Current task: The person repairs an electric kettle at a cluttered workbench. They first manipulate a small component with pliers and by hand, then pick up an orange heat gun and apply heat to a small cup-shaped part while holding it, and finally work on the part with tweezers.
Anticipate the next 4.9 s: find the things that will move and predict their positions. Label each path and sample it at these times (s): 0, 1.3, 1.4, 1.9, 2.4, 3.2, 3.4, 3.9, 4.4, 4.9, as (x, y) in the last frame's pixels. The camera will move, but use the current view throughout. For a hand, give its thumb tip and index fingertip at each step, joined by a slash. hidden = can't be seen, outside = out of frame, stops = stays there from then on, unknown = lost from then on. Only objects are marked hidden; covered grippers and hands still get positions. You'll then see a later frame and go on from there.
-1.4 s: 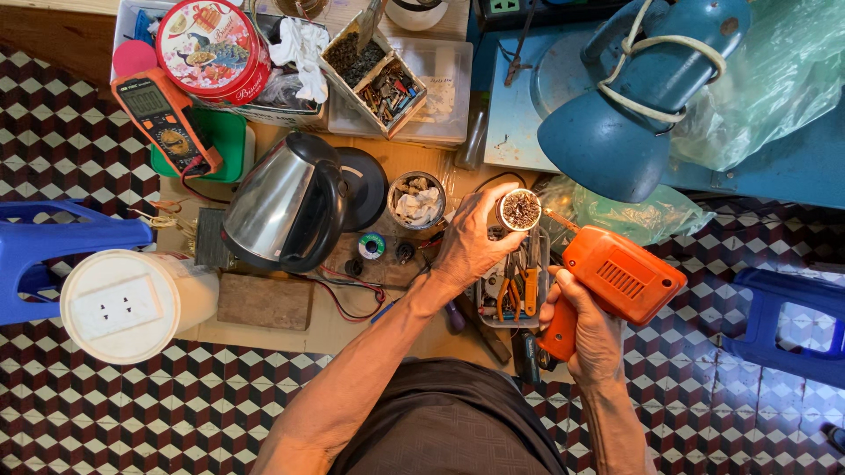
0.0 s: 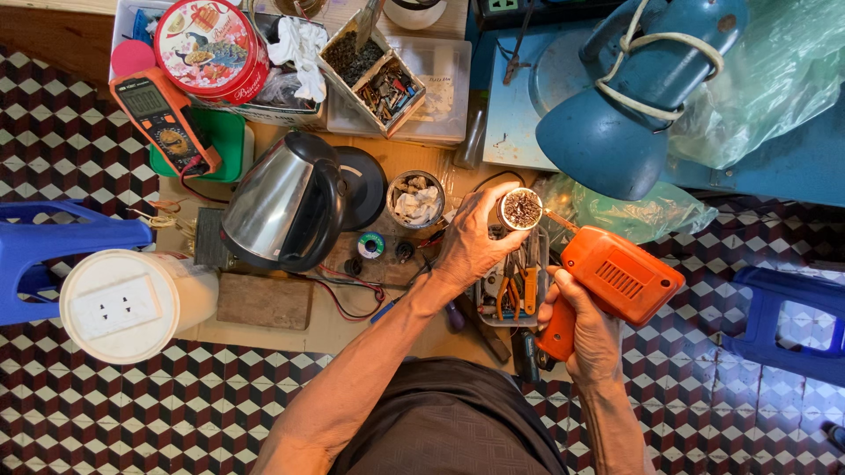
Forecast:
orange soldering gun: (611, 278) (564, 328) (556, 328) (554, 326) (513, 310) (555, 276) stops
small white cup of metal bits: (520, 208) (440, 232) (432, 239) (449, 259) (426, 240) (441, 242) (449, 242) (519, 249) (526, 240) (533, 244)
ring-handled metal tweezers: hidden hidden hidden hidden hidden (525, 231) (556, 228) (548, 250) (497, 212) (504, 220)
left hand: (528, 231)/(514, 185) (448, 253)/(430, 211) (441, 259)/(420, 218) (463, 278)/(437, 239) (440, 264)/(420, 222) (453, 266)/(436, 221) (461, 270)/(446, 222) (522, 281)/(519, 222) (529, 272)/(533, 218) (526, 281)/(538, 219)
right hand: (561, 278)/(555, 269) (567, 331)/(586, 309) (559, 336)/(580, 311) (528, 334)/(568, 323) (523, 282)/(535, 263) (538, 247)/(536, 228) (565, 253)/(572, 242) (546, 277)/(536, 262) (533, 281)/(494, 267) (529, 280)/(505, 272)

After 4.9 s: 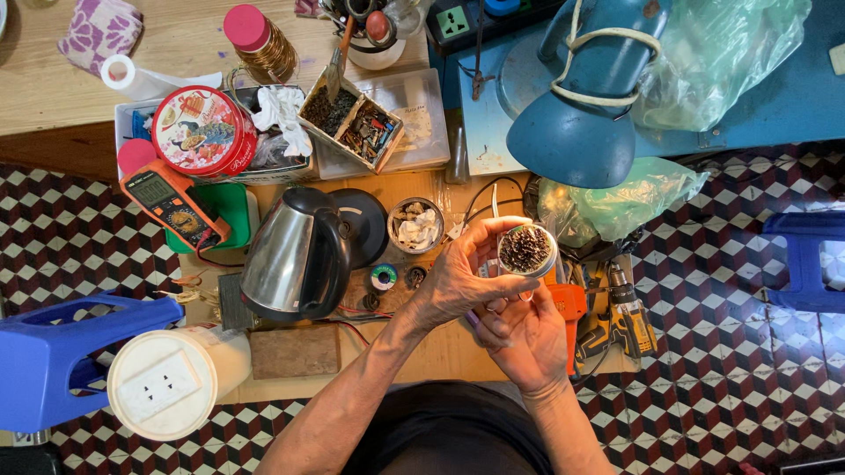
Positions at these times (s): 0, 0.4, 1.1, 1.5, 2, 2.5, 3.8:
small white cup of metal bits: (526, 249) (518, 230) (482, 205) (483, 210) (484, 215) (488, 217) (501, 150)
ring-handled metal tweezers: (496, 231) (530, 243) (532, 244) (517, 243) (517, 243) (521, 245) (537, 230)
left hand: (526, 286)/(527, 224) (522, 263)/(515, 206) (489, 225)/(478, 185) (484, 230)/(481, 186) (484, 235)/(483, 192) (484, 235)/(490, 193) (516, 173)/(505, 130)
right hand: (535, 282)/(507, 280) (560, 273)/(525, 272) (527, 288)/(527, 272) (520, 283)/(535, 253) (525, 283)/(538, 251) (534, 286)/(540, 262) (552, 269)/(514, 267)

